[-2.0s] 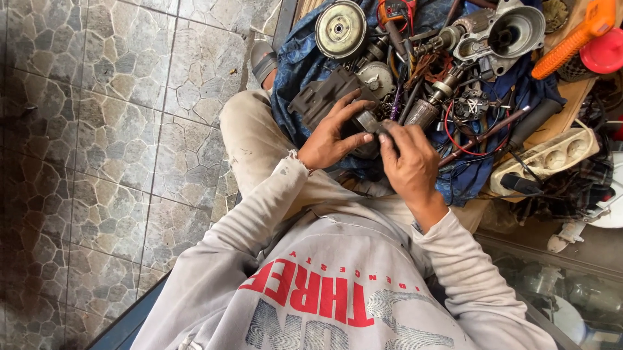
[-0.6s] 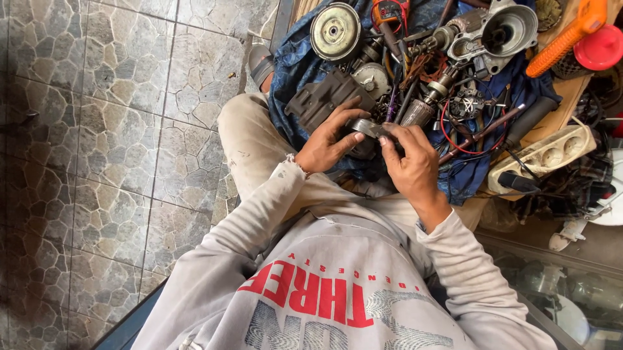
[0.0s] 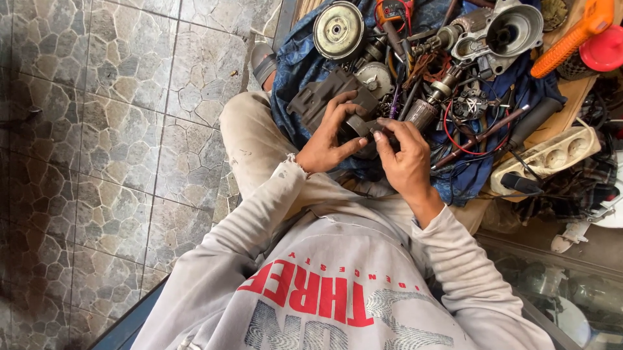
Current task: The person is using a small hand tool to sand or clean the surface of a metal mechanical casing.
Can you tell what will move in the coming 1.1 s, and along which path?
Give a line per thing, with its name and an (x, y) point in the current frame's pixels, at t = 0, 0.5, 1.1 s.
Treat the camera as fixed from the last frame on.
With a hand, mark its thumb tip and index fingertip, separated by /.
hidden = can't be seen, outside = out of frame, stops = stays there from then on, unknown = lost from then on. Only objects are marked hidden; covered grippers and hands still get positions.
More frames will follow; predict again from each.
small flat gray sanding tool: (376, 127) (379, 125) (363, 131)
right hand: (377, 133)/(378, 121) (382, 132)/(384, 121) (367, 140)/(367, 130)

